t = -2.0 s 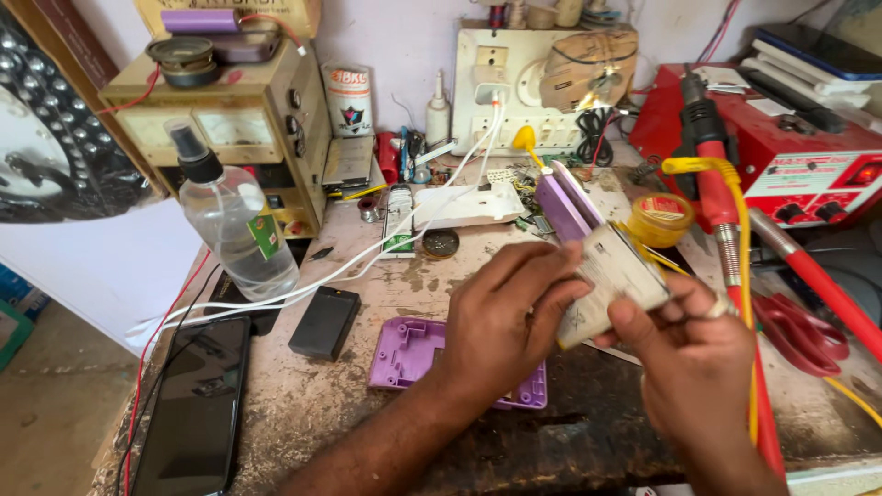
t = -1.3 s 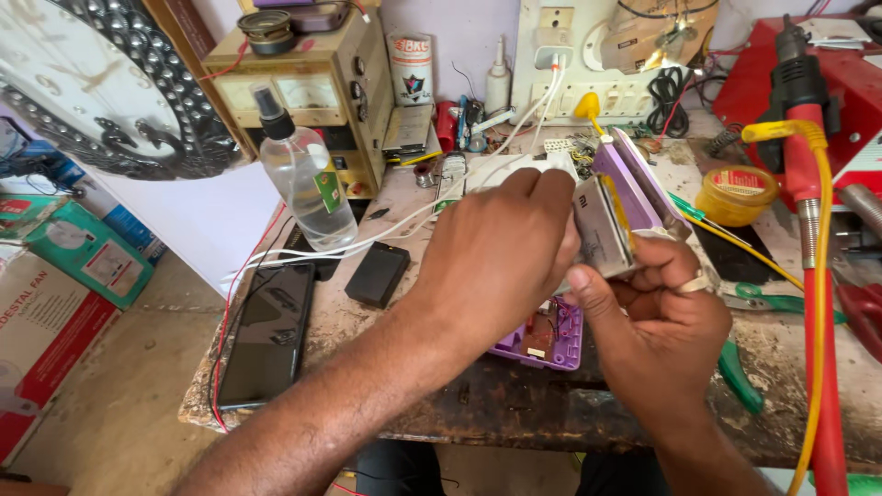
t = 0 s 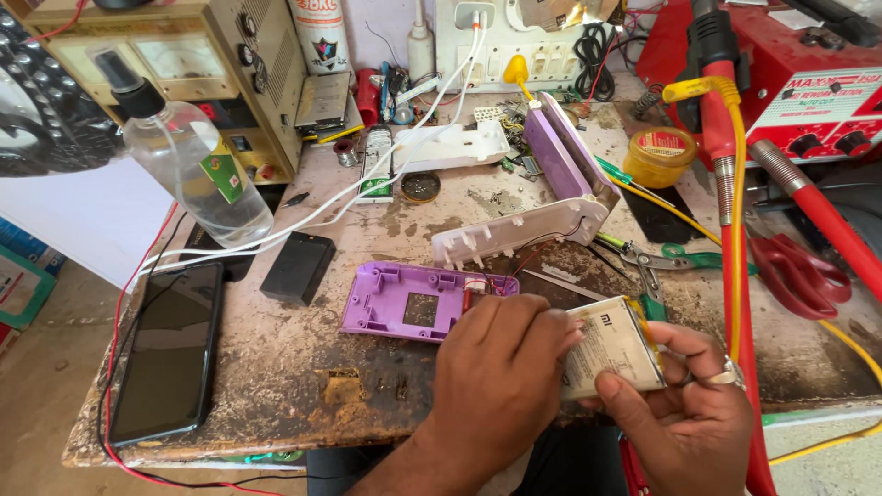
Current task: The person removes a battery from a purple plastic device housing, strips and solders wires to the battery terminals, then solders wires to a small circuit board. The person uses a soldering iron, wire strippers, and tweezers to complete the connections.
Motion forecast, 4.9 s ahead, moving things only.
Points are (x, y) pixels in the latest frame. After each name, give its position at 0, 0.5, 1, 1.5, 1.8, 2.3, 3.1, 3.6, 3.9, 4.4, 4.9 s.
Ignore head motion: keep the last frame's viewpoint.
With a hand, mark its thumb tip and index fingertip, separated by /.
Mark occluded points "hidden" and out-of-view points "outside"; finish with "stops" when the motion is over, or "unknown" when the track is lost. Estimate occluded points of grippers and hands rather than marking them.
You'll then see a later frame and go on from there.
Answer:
silver Mi phone battery: (608, 350) (598, 348) (555, 329) (532, 366) (532, 377) (511, 383) (508, 368) (503, 359) (503, 362) (505, 378) (504, 386)
strip of yellow tape: (644, 331) (659, 320) (575, 304) (559, 318) (548, 327) (532, 342) hidden hidden hidden (514, 348) (518, 353)
left hand: (578, 332)/(566, 318) (448, 296)/(460, 286) (553, 404)/(522, 265) (539, 430)/(524, 290) (568, 463)/(524, 309) (551, 468)/(518, 322) (508, 429)/(514, 298) (509, 416)/(499, 287) (521, 421)/(503, 299) (494, 378)/(530, 331) (491, 357)/(506, 370)
right hand: (610, 382)/(644, 329) (629, 372)/(644, 320) (572, 343)/(570, 306) (589, 328)/(567, 336) (588, 340)/(565, 341) (552, 371)/(555, 347) (580, 319)/(551, 325) (573, 360)/(554, 349) (572, 354)/(556, 339) (527, 359)/(546, 338) (534, 370)/(548, 342)

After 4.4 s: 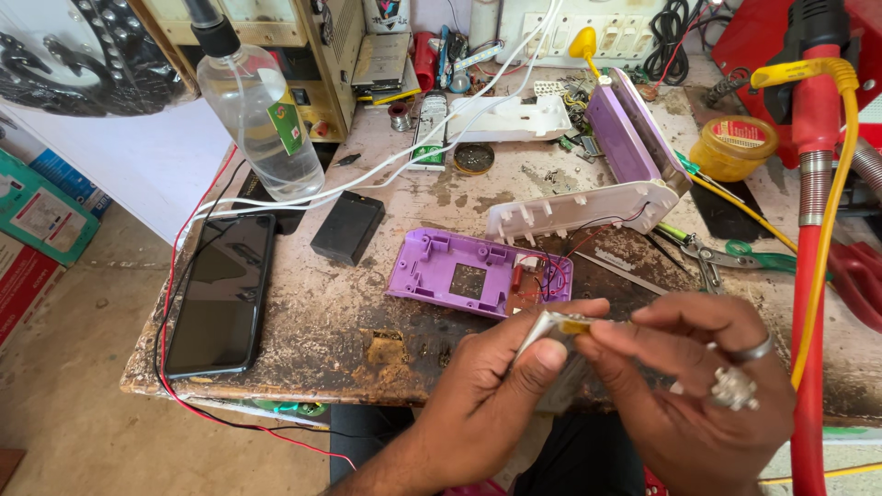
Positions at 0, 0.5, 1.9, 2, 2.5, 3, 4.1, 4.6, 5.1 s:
silver Mi phone battery: (562, 355) (559, 364) (556, 382) (552, 377) (535, 344) (543, 353) (495, 353) (509, 333) (527, 333)
purple plastic housing with circuit board: (478, 276) (478, 276) (478, 276) (478, 276) (478, 276) (478, 276) (478, 276) (481, 254) (475, 263)
strip of yellow tape: (575, 327) (577, 332) (587, 353) (583, 347) (569, 340) (584, 355) (528, 320) (530, 284) hidden
left hand: (557, 353)/(592, 311) (549, 334)/(560, 349) (547, 345)/(550, 364) (546, 342)/(551, 355) (550, 354)/(550, 340) (553, 367)/(554, 359) (497, 313)/(507, 312) (499, 303)/(508, 293) (530, 328)/(539, 304)
right hand: (584, 340)/(612, 319) (591, 351)/(612, 324) (610, 322)/(615, 269) (606, 323)/(617, 265) (594, 347)/(646, 288) (606, 335)/(617, 304) (562, 341)/(580, 270) (562, 280)/(585, 223) (549, 316)/(556, 292)

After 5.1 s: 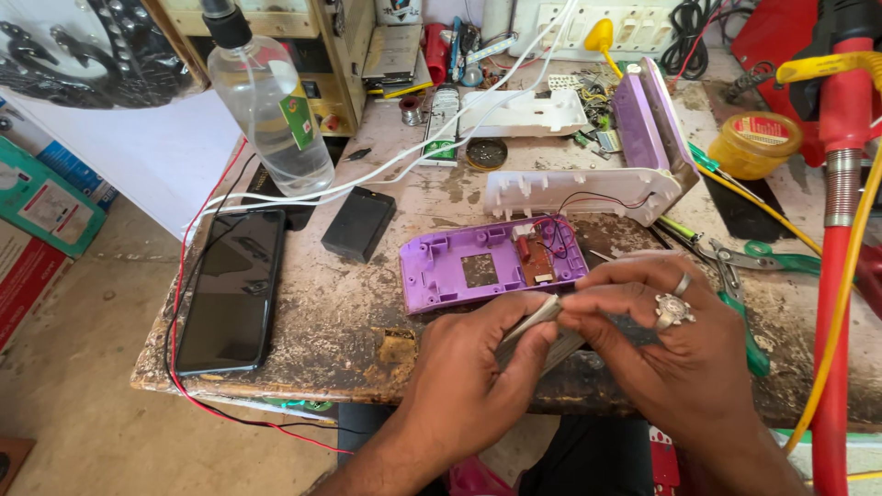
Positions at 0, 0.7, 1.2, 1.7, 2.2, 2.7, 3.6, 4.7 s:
silver Mi phone battery: (544, 335) (563, 310) (550, 327) (579, 327) (562, 348) (559, 365) (592, 376) (529, 341)
strip of yellow tape: hidden hidden (582, 296) (601, 299) (582, 320) (582, 329) (608, 338) hidden
left hand: (548, 329)/(557, 305) (562, 321)/(562, 286) (559, 330)/(551, 293) (604, 410)/(579, 331) (590, 427)/(557, 291) (585, 432)/(564, 320) (617, 455)/(576, 295) (461, 286)/(549, 261)
right hand: (567, 318)/(575, 293) (575, 315)/(603, 302) (574, 324)/(598, 313) (601, 335)/(618, 339) (605, 375)/(606, 366) (604, 349)/(598, 320) (626, 338)/(629, 333) (659, 306)/(650, 295)

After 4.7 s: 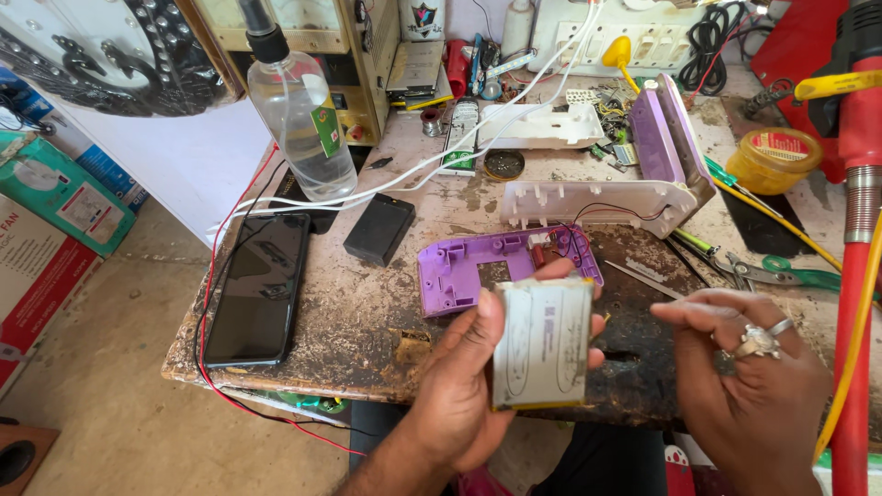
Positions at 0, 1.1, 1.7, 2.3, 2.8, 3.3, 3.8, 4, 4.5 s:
silver Mi phone battery: (543, 344) (562, 335) (584, 379) (538, 365) (509, 324) (498, 321) stops
purple plastic housing with circuit board: (506, 266) (506, 266) (506, 266) (507, 267) (497, 240) stops
strip of yellow tape: hidden hidden hidden hidden (594, 329) (619, 306) (624, 298) stops
red lead wire: (227, 398) (227, 398) (227, 398) (227, 398) (227, 398) (227, 398) (227, 398) (325, 467) (479, 489)
black lead wire: (251, 409) (251, 409) (251, 409) (251, 409) (251, 409) (251, 409) (285, 452) (295, 452) (269, 459)
left hand: (478, 289)/(563, 269) (531, 325)/(580, 304) (589, 363)/(575, 362) (546, 330)/(534, 318) (522, 311)/(524, 284) (465, 379)/(463, 361) (417, 491)/(394, 439) (448, 465)/(428, 461) outside
right hand: (673, 316)/(664, 305) (538, 360)/(537, 342) (608, 365)/(598, 355) (577, 315)/(578, 293) (571, 315)/(581, 302) (632, 307)/(639, 293) (592, 433)/(593, 426) outside (608, 488)/(580, 463)

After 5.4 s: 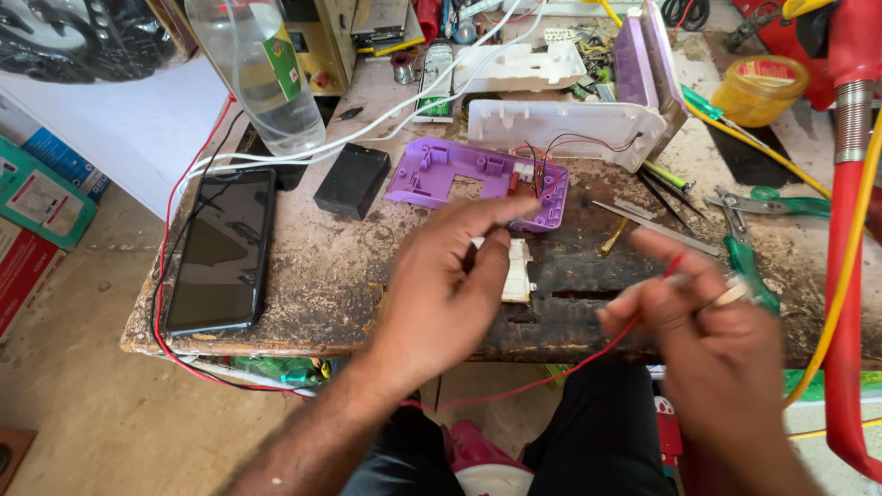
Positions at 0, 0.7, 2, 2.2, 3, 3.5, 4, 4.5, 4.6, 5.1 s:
red lead wire: (551, 379) (623, 366) (611, 353) (612, 359) (563, 344) (563, 337) (568, 327) (576, 317) (577, 319) (572, 349)
black lead wire: (248, 386) (295, 383) (276, 379) (272, 378) (259, 380) (237, 386) (179, 341) (170, 330) (170, 333) (242, 383)
left hand: (506, 249)/(530, 219) (529, 304)/(527, 289) (508, 298)/(509, 286) (506, 299)/(511, 285) (509, 299)/(514, 286) (511, 299)/(513, 289) (507, 301)/(512, 287) (508, 304)/(512, 288) (509, 301)/(513, 287) (504, 267)/(512, 259)
right hand: (653, 289)/(643, 252) (630, 275)/(632, 257) (636, 249)/(627, 225) (612, 251)/(606, 225) (556, 263)/(558, 254) (547, 260)/(552, 256) (543, 260)/(548, 248) (543, 262)/(547, 250) (546, 265)/(546, 250) (572, 258)/(574, 252)

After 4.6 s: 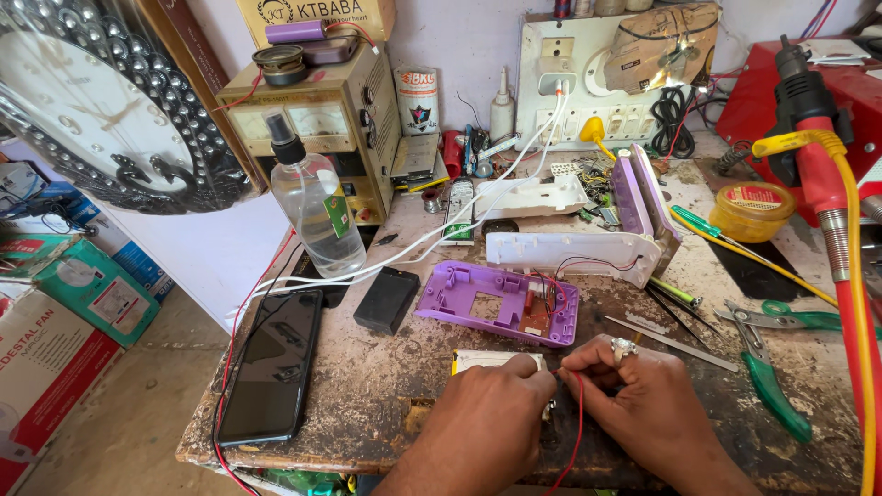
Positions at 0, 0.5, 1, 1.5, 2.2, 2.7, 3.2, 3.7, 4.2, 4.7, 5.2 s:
red lead wire: (576, 448) (579, 480) (555, 480) outside (571, 469) (567, 480) (567, 475) (556, 475) stops
black lead wire: (229, 448) outside (262, 488) (242, 473) (228, 456) (226, 457) outside outside stops
left hand: (531, 416)/(535, 401) (524, 381)/(532, 373) (541, 375)/(533, 377) (545, 382)/(534, 383) (539, 378)/(528, 380) (540, 378)/(529, 380) (531, 405)/(527, 405) (530, 419)/(527, 414) stops
right hand: (567, 377)/(566, 361) (592, 371)/(594, 364) (584, 372)/(589, 370) (581, 390)/(586, 385) (573, 410)/(574, 396) (576, 409)/(577, 401) (578, 379)/(579, 374) (568, 373)/(567, 363) stops

